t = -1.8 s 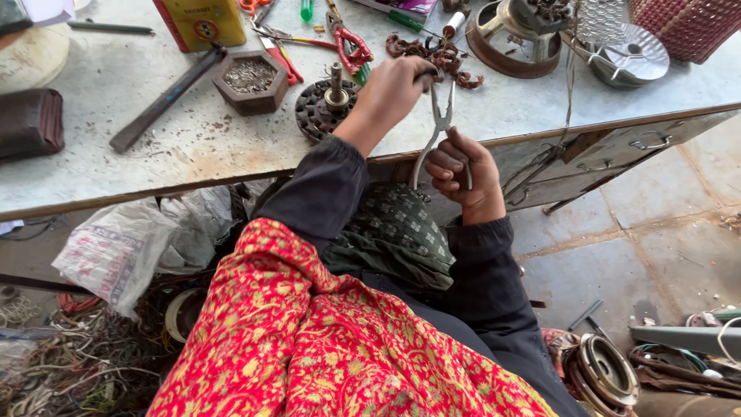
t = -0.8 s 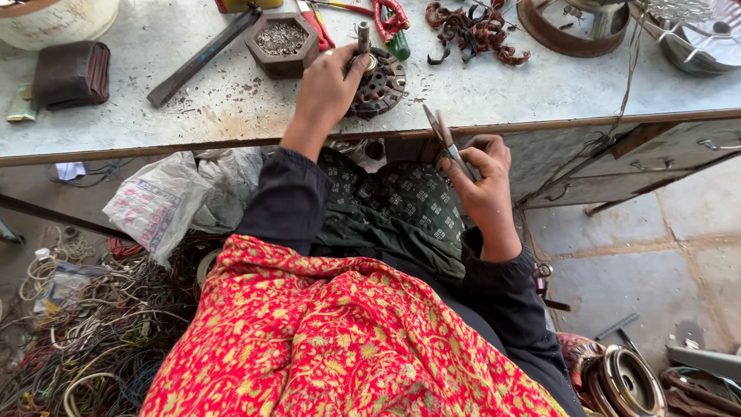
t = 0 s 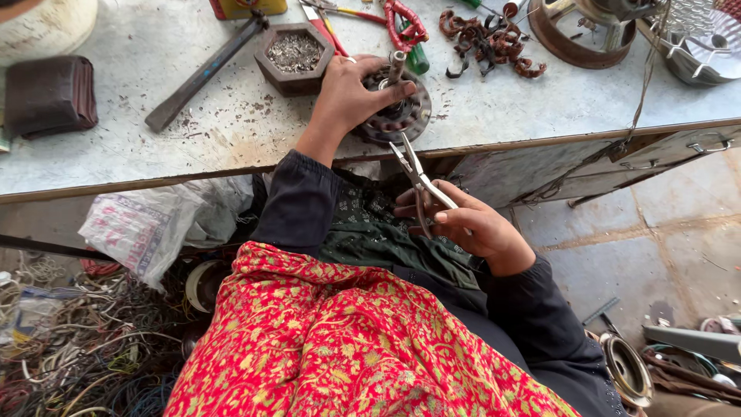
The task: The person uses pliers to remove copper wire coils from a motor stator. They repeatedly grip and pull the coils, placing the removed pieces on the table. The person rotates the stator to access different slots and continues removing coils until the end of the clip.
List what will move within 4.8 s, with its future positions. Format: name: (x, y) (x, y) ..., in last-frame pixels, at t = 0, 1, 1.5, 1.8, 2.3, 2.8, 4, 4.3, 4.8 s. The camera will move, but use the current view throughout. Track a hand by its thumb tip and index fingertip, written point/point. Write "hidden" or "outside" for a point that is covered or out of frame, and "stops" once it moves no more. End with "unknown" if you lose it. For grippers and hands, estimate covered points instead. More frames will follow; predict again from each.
silver long-nose pliers: (420, 183) (449, 173) (442, 159) (438, 167) (446, 163) (442, 160) (434, 159) (435, 164) (424, 165)
left hand: (414, 98)/(393, 70) (416, 90)/(382, 61) (408, 82)/(377, 63) (411, 84)/(376, 60) (410, 87)/(378, 64) (409, 86)/(380, 66) (412, 91)/(385, 63) (416, 93)/(392, 63) (413, 89)/(396, 64)
right hand: (440, 215)/(412, 187) (458, 184)/(462, 188) (450, 173)/(450, 178) (440, 182)/(438, 183) (454, 180)/(460, 188) (443, 170)/(463, 173) (435, 176)/(440, 168) (429, 196)/(427, 165) (414, 182)/(423, 184)

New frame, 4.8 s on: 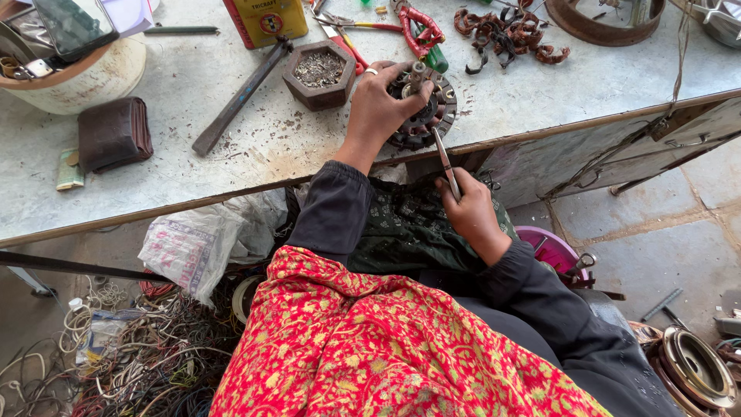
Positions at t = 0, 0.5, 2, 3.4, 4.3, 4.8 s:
silver long-nose pliers: (446, 163) (444, 166) (455, 158) (457, 164) (466, 142) (449, 154)
round motor stator with shaft: (418, 109) (415, 103) (419, 97) (421, 96) (421, 91) (414, 96)
left hand: (429, 90)/(410, 68) (419, 80)/(412, 74) (429, 83)/(420, 64) (432, 87)/(424, 61) (430, 82)/(417, 56) (425, 85)/(411, 64)
right hand: (438, 181)/(447, 182) (446, 185)/(441, 195) (450, 169)/(451, 181) (444, 187)/(447, 181) (466, 147)/(479, 148) (438, 172)/(450, 157)

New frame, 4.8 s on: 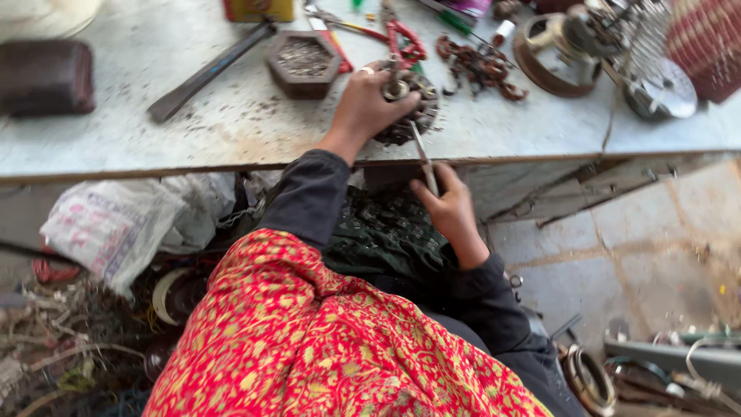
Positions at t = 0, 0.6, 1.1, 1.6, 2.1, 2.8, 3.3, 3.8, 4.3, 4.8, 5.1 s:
silver long-nose pliers: (426, 166) (436, 158) (429, 161) (434, 160) (428, 178) (429, 180) (429, 165) (443, 172) (430, 169) (437, 168) (441, 166)
blackened bent copper coil piece: hidden hidden hidden hidden (429, 139) (434, 139) (441, 115) (444, 131) (437, 115) stops
left hand: (415, 97)/(405, 75) (415, 96)/(411, 69) (416, 97)/(410, 71) (414, 92)/(411, 71) (416, 99)/(413, 73) (420, 102)/(418, 75) (423, 99)/(409, 95) (422, 102)/(420, 78) (421, 98)/(414, 79) (421, 98)/(414, 74) (423, 98)/(416, 72)
right hand: (414, 180)/(425, 168) (432, 169)/(443, 160) (425, 173)/(421, 177) (424, 168)/(433, 169) (412, 190)/(419, 186) (413, 193)/(421, 191) (428, 171)/(420, 179) (426, 186)/(429, 184) (430, 172)/(412, 170) (435, 180)/(419, 161) (445, 182)/(424, 169)

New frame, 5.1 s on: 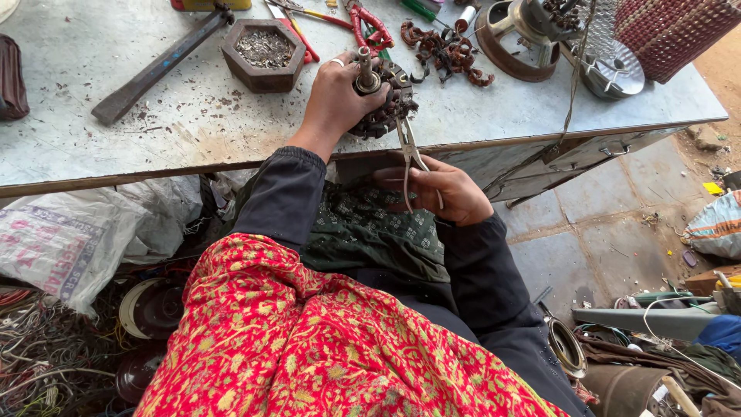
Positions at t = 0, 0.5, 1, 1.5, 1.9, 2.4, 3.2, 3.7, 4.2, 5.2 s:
silver long-nose pliers: (411, 155) (408, 143) (394, 170) (400, 162) (403, 168) (520, 179) (437, 72) (441, 76) (451, 81) (458, 90)
round motor stator with shaft: (376, 98) (375, 95) (375, 101) (378, 102) (379, 103) (366, 82) (350, 82) (362, 82) stops
blackened bent copper coil piece: (404, 107) (396, 103) (392, 136) (398, 130) (407, 130) (420, 93) (441, 36) (459, 35) (475, 38) hidden
left hand: (388, 86)/(379, 59) (387, 85)/(374, 56) (387, 89)/(385, 67) (388, 85)/(383, 69) (392, 89)/(380, 76) (374, 64)/(355, 59) (375, 74)/(326, 26) (398, 77)/(379, 19) (479, 46)/(474, 30) (396, 125)/(389, 116)
right hand: (417, 171)/(395, 159) (400, 151)/(396, 162) (380, 171)/(382, 169) (388, 165)/(395, 171) (390, 171)/(388, 177) (500, 185)/(487, 188) (442, 81)/(434, 83) (446, 82)/(440, 89) (436, 90)/(428, 89) (448, 98)/(441, 103)

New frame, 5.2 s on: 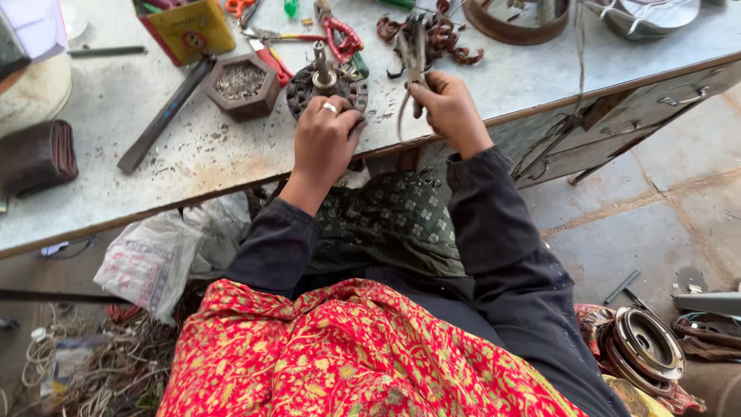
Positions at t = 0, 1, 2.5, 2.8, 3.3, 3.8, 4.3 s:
silver long-nose pliers: (415, 76) (382, 99) stops
small copper wire scrap: hidden (327, 131) (353, 131) (379, 73) (420, 23) hidden hidden
left hand: (366, 124)/(358, 116) (325, 142)/(322, 135) (344, 141)/(345, 126) (346, 126)/(333, 85) (315, 77)/(285, 16) (330, 80)/(325, 71) (333, 78)/(318, 73)
right hand: (413, 85)/(410, 91) (339, 130)/(336, 120) (361, 136)/(362, 128) (381, 80)/(383, 75) (436, 48)/(420, 22) (440, 54)/(438, 51) (449, 82)/(450, 69)

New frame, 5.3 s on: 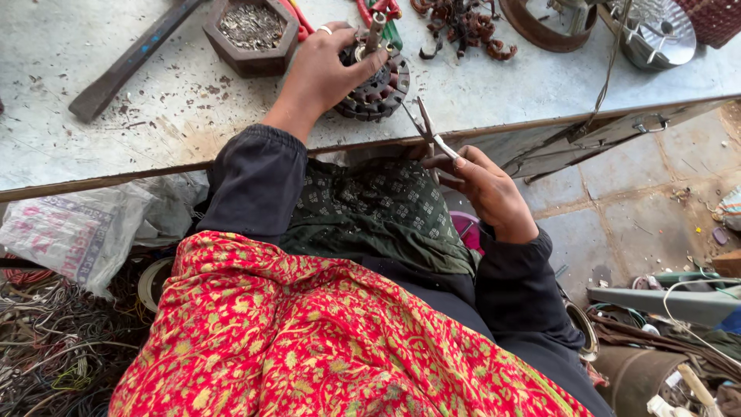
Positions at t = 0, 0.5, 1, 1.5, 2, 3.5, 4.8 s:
silver long-nose pliers: (430, 139) (425, 144) (431, 142) (453, 132) (472, 125) (437, 136) (426, 147)
right hand: (462, 160)/(449, 164) (459, 165)/(437, 163) (459, 149)/(454, 167) (464, 139)/(466, 157) (463, 119)/(458, 146) (425, 148)/(430, 154) (425, 165)/(415, 160)

